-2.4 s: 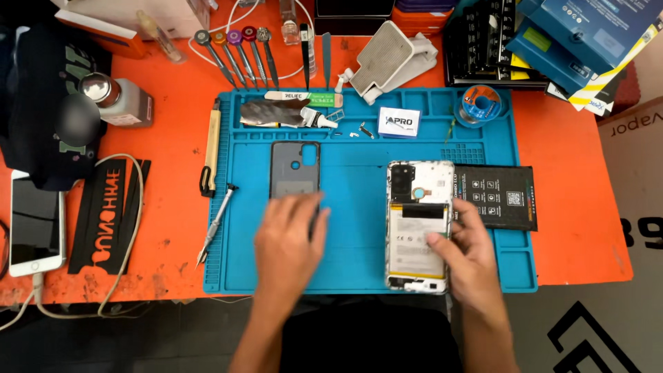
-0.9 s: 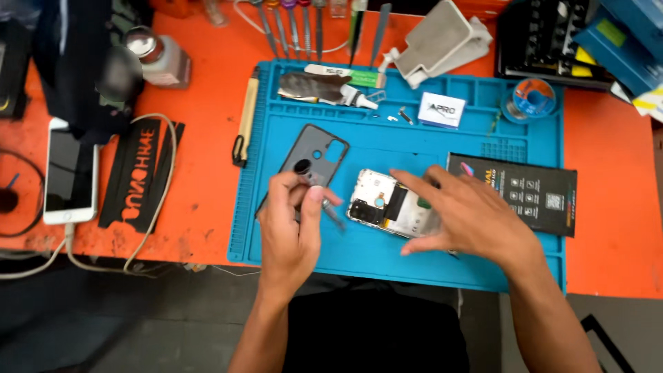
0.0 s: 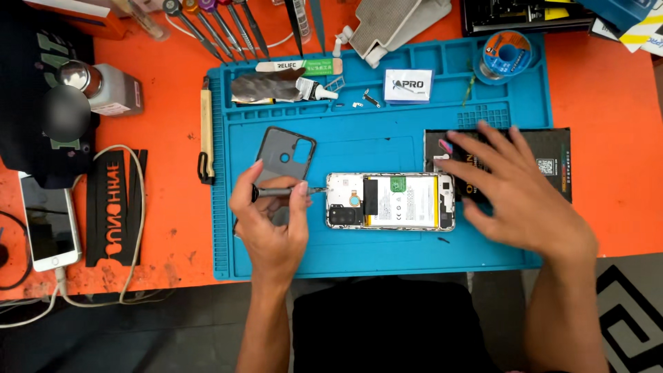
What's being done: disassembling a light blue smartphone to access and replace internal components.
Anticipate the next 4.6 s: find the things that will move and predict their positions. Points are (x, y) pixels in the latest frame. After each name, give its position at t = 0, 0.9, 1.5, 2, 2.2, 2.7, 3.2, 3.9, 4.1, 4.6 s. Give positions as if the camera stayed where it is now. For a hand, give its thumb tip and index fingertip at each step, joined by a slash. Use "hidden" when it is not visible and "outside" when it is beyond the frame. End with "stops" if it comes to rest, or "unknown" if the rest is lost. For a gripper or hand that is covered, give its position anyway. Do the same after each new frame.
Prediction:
silver precision screwdriver: (288, 192) (289, 190) (298, 186) (325, 189) (327, 189) (333, 196) (285, 182) hidden hidden hidden
black LCD packaging box: (497, 166) (511, 132) (510, 140) stops
left hand: (302, 185)/(261, 166) (303, 185)/(267, 168) (309, 193)/(294, 165) (327, 191)/(295, 162) (335, 194)/(304, 166) (345, 204)/(308, 175) (294, 182)/(260, 160) (341, 164)/(341, 144) (342, 174)/(350, 134) (336, 166)/(325, 147)
right hand: (463, 199)/(438, 160) (503, 167)/(530, 102) (389, 238)/(382, 177) (386, 213)/(386, 190) (387, 212)/(391, 206) (390, 209)/(382, 190) (391, 235)/(382, 185) stops

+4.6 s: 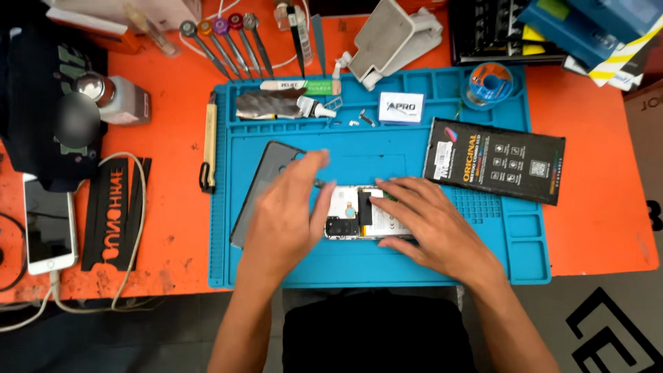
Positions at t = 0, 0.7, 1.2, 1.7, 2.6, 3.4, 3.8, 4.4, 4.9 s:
silver precision screwdriver: hidden (316, 188) (299, 196) (302, 190) hidden hidden hidden (320, 198) (322, 201)
left hand: (332, 178)/(323, 159) (329, 190)/(316, 166) (329, 185)/(307, 170) (320, 186)/(295, 168) (357, 197)/(367, 178) (360, 189)/(359, 174) (358, 179)/(341, 174) (336, 192)/(303, 178) (338, 196)/(306, 185)
right hand: (379, 243)/(373, 198) (379, 243)/(374, 195) (379, 244)/(374, 196) (378, 243)/(375, 196) (378, 242)/(374, 197) (376, 243)/(374, 198) (375, 243)/(372, 197) (382, 218)/(376, 198) (393, 206)/(389, 208)

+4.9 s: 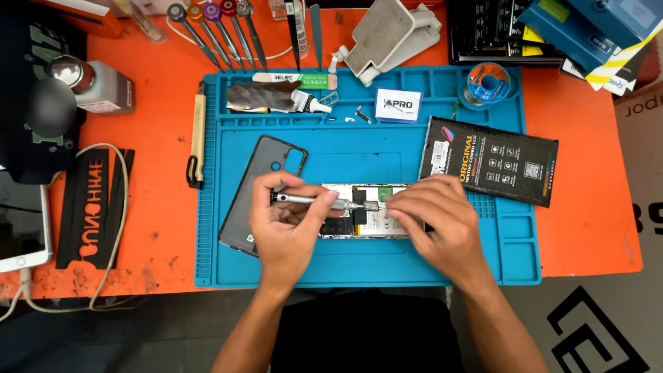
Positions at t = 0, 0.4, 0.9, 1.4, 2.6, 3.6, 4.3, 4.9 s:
silver precision screwdriver: (316, 201) (331, 207) (296, 205) (320, 209) hidden (303, 218) (323, 229) hidden
left hand: (333, 196)/(300, 184) (346, 204)/(316, 187) (313, 197)/(284, 180) (336, 203)/(322, 186) (337, 233)/(370, 203) (323, 214)/(291, 196) (344, 226)/(323, 206) (347, 243)/(359, 232)
right hand: (388, 208)/(384, 210) (381, 213)/(375, 210) (373, 241)/(370, 187) (374, 246)/(369, 189) stops

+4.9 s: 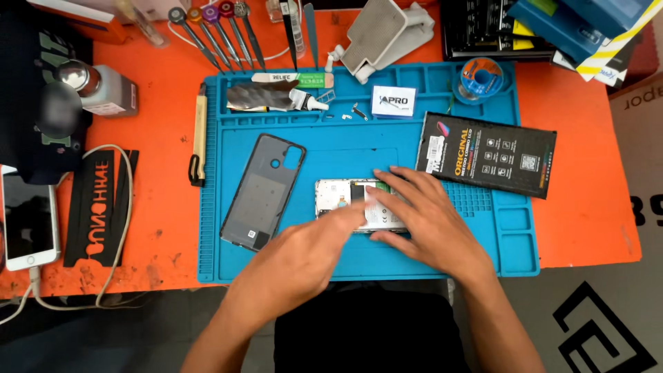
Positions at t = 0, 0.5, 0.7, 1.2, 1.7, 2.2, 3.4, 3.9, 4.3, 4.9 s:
silver precision screwdriver: hidden hidden hidden hidden (325, 226) (282, 226) hidden hidden hidden hidden
left hand: (345, 236)/(357, 226) (341, 256)/(367, 231) (367, 243)/(344, 247) (344, 248)/(359, 227) (351, 232)/(330, 215) (303, 224)/(281, 207) (342, 236)/(311, 243) (312, 252)/(345, 224) (321, 257)/(344, 234) (327, 245)/(334, 227)

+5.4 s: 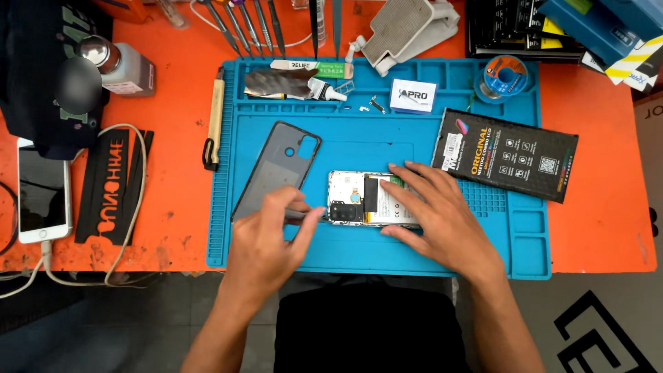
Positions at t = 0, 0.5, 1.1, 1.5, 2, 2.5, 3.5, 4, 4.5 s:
silver precision screwdriver: (297, 214) (312, 216) hidden hidden hidden hidden hidden hidden (324, 223)
left hand: (320, 214)/(300, 196) (328, 220)/(313, 207) (342, 231)/(324, 229) (324, 228)/(321, 235) (320, 244)/(333, 229) (321, 243)/(336, 228) (309, 240)/(329, 223) (322, 240)/(338, 212) (326, 234)/(334, 204)

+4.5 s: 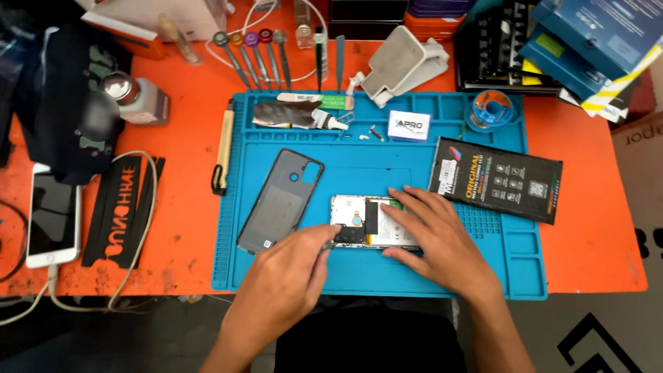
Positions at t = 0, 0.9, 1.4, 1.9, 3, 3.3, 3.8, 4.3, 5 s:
silver precision screwdriver: (327, 246) (335, 245) (309, 237) (311, 240) (307, 242) stops
left hand: (330, 256)/(337, 227) (336, 259)/(342, 227) (331, 241)/(309, 212) (325, 246)/(312, 213) (322, 249)/(309, 216) stops

